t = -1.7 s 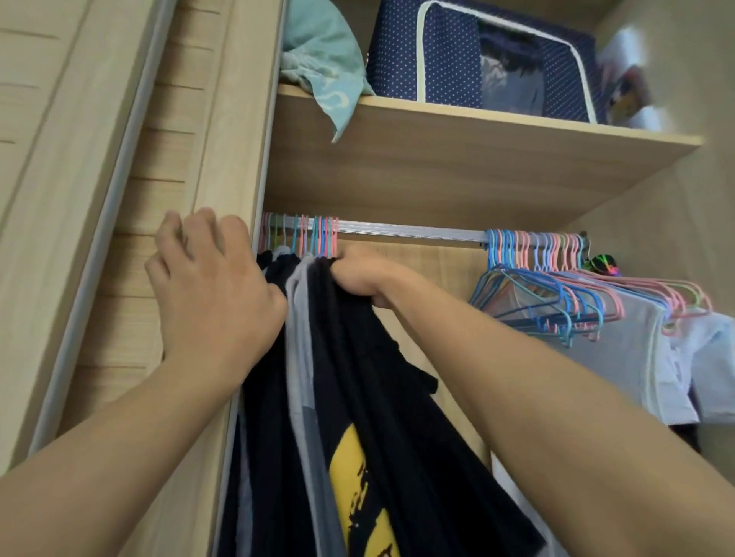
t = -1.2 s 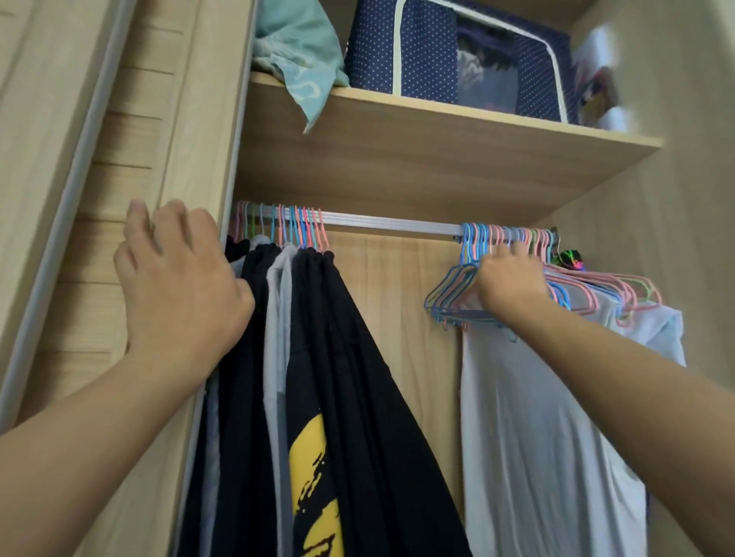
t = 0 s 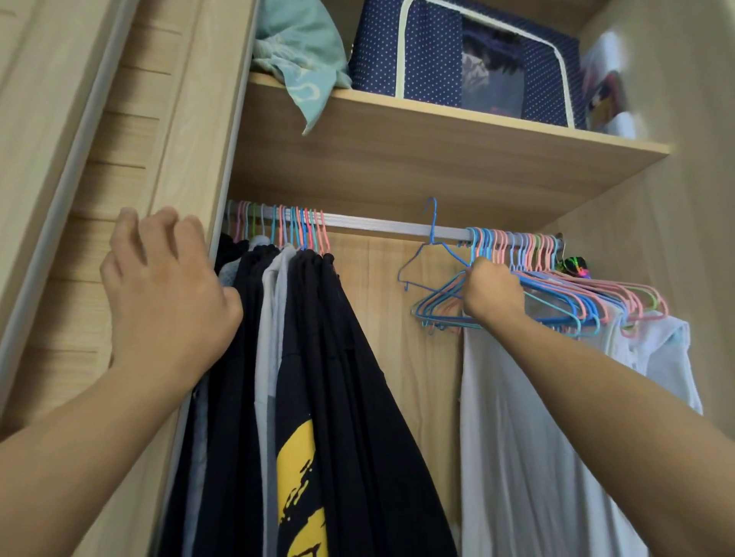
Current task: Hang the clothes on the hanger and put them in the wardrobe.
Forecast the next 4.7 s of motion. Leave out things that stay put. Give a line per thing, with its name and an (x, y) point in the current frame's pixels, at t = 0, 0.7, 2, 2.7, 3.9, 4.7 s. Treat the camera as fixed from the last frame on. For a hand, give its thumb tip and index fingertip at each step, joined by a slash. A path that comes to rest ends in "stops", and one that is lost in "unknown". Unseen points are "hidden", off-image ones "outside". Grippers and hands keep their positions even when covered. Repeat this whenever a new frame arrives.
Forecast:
blue wire hanger: (446, 266) outside hidden hidden hidden hidden
left hand: (213, 301)/(185, 243) outside unknown

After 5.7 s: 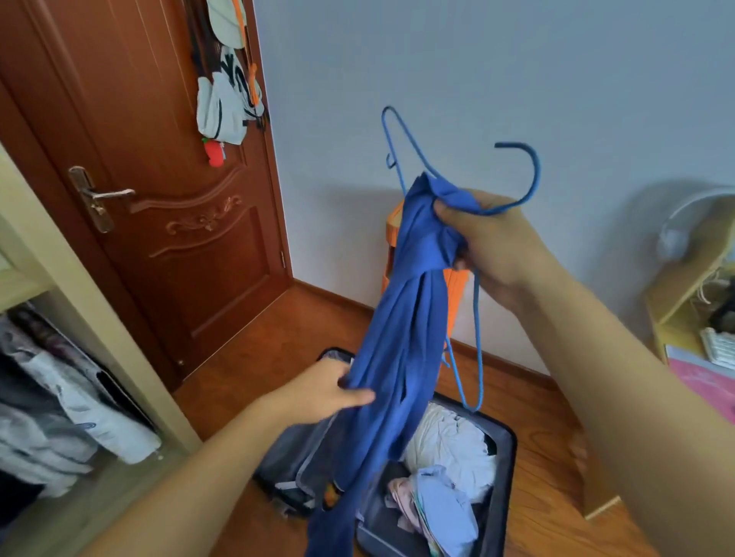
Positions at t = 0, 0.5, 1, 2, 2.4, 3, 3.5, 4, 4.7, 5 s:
blue wire hanger: (450, 258) (563, 384) (468, 353) (530, 347) (487, 344) (458, 377) (550, 342) (493, 365) (478, 271) (360, 301)
royal blue T-shirt with yellow lettering: (396, 350) (391, 383) (337, 322) (386, 333) (425, 394) (407, 462) (398, 427) (362, 402) (391, 382) (355, 392)
left hand: (373, 398)/(381, 383) (284, 313)/(292, 313) (356, 243)/(373, 213) (283, 247)/(319, 216) (431, 312)/(427, 296) (393, 307)/(410, 313) (371, 258)/(375, 277) (404, 259)/(393, 289) (443, 216)/(417, 239) (332, 256)/(319, 249)
right hand: (435, 205)/(425, 219) (528, 306)/(531, 318) (421, 333)/(434, 283) (474, 284)/(481, 308) (432, 252)/(437, 251) (419, 337)/(419, 361) (528, 291)/(520, 255) (475, 322)/(500, 356) (442, 382)/(449, 372) (561, 394)/(544, 391)

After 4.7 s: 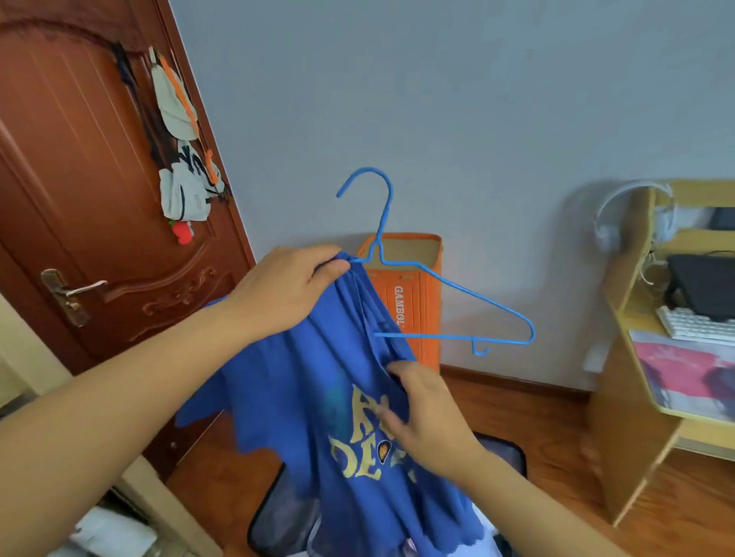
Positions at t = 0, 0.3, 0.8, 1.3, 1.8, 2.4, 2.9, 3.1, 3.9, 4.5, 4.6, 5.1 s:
blue wire hanger: (385, 299) (300, 344) (281, 322) (261, 277) (144, 278) outside hidden hidden hidden hidden hidden hidden
royal blue T-shirt with yellow lettering: (339, 413) (313, 431) (305, 435) (283, 418) (212, 411) outside outside hidden hidden hidden hidden hidden
mint green wire hanger: hidden hidden hidden hidden hidden hidden outside outside outside outside outside (370, 518)
left hand: (345, 259)/(325, 283) (261, 310)/(259, 305) (245, 290)/(249, 288) (96, 275)/(103, 248) (75, 250)/(63, 280) unknown
right hand: (383, 403)/(390, 393) (495, 394)/(480, 394) (342, 314)/(362, 321) (338, 251)/(353, 267) (254, 255)/(228, 218) outside unknown

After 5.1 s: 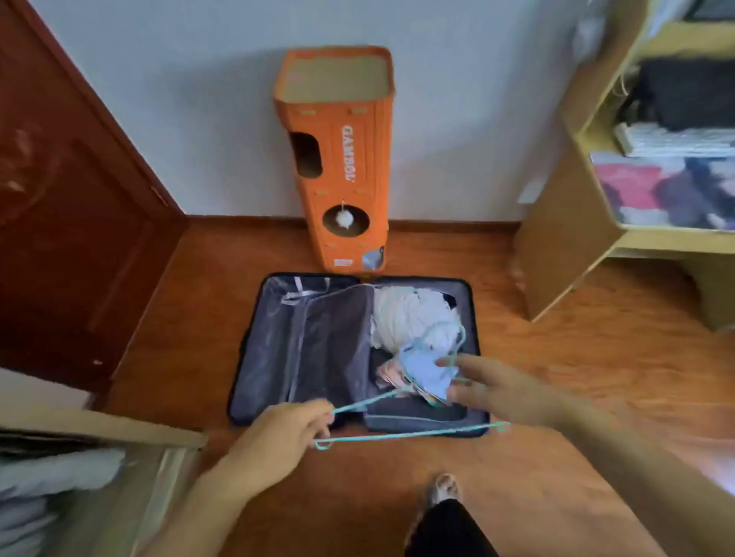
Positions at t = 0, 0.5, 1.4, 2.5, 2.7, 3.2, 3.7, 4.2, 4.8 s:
mint green wire hanger: (413, 402) (521, 420) (551, 326) (312, 144) (245, 31) outside outside (283, 71) (371, 223)
light blue T-shirt with black print: (427, 368) (427, 368) (454, 252) (116, 142) outside outside (143, 203) (241, 301) (286, 368)
pink garment with colorful print: (390, 374) (390, 374) (439, 345) (349, 345) stops
left hand: (323, 416)/(328, 428) (413, 375)/(406, 375) (421, 242)/(431, 242) outside outside outside outside (196, 214)/(192, 193) (29, 263)/(54, 250)
right hand: (445, 391)/(437, 373) (533, 402)/(525, 405) (535, 326)/(526, 314) (258, 126)/(260, 131) outside outside outside (192, 23)/(175, 53) (342, 173)/(325, 157)

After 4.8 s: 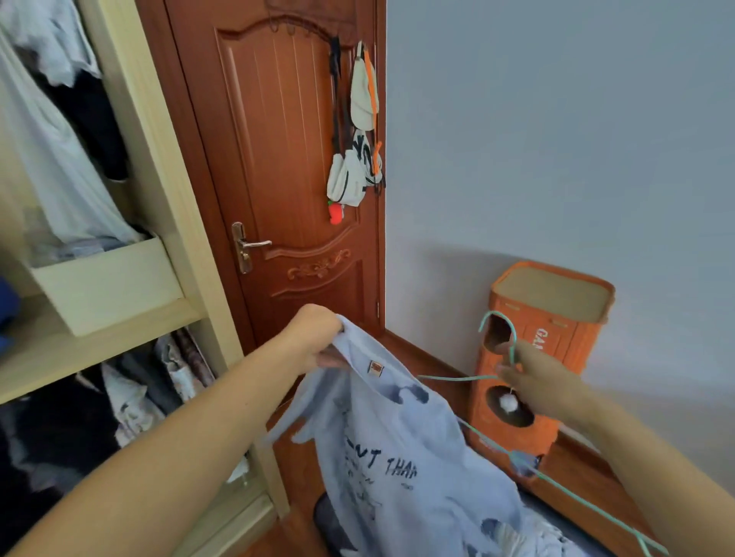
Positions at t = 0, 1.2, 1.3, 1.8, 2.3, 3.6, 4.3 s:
mint green wire hanger: (505, 413) (428, 377) (437, 368) (467, 246) (332, 262) (339, 212) outside
light blue T-shirt with black print: (402, 459) (369, 432) (378, 418) (375, 358) (333, 383) (361, 361) outside
left hand: (333, 336)/(344, 336) (385, 298)/(389, 299) (406, 292)/(408, 299) (437, 202)/(418, 214) (289, 229)/(284, 223) (293, 214)/(283, 210) outside
right hand: (499, 369)/(493, 354) (425, 320)/(423, 333) (445, 309)/(441, 321) (495, 288)/(497, 283) (519, 336)/(474, 317) (395, 195)/(419, 218) outside

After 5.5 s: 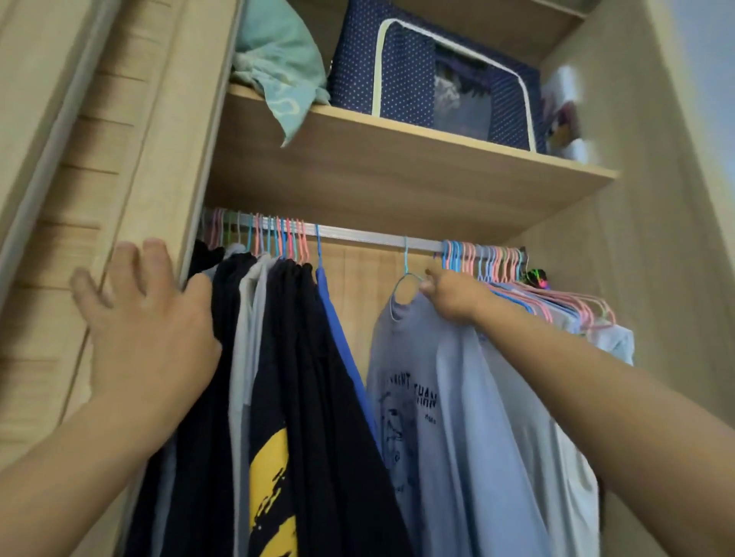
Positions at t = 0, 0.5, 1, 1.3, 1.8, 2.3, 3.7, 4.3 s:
light blue T-shirt with black print: (448, 431) (437, 505) (437, 505) (437, 505) (437, 505) (437, 505) hidden hidden
blue wire hanger: hidden (472, 296) (455, 270) (511, 302) (560, 413) (521, 497) hidden hidden
left hand: (176, 330)/(176, 307) (168, 338)/(170, 313) (173, 355)/(177, 323) (467, 388)/(472, 358) (523, 445)/(522, 426) outside/(498, 531) unknown
right hand: (433, 284)/(435, 280) (499, 290)/(499, 287) (501, 290)/(503, 278) (667, 338)/(656, 338) (641, 457)/(652, 478) (546, 515)/(523, 503) unknown

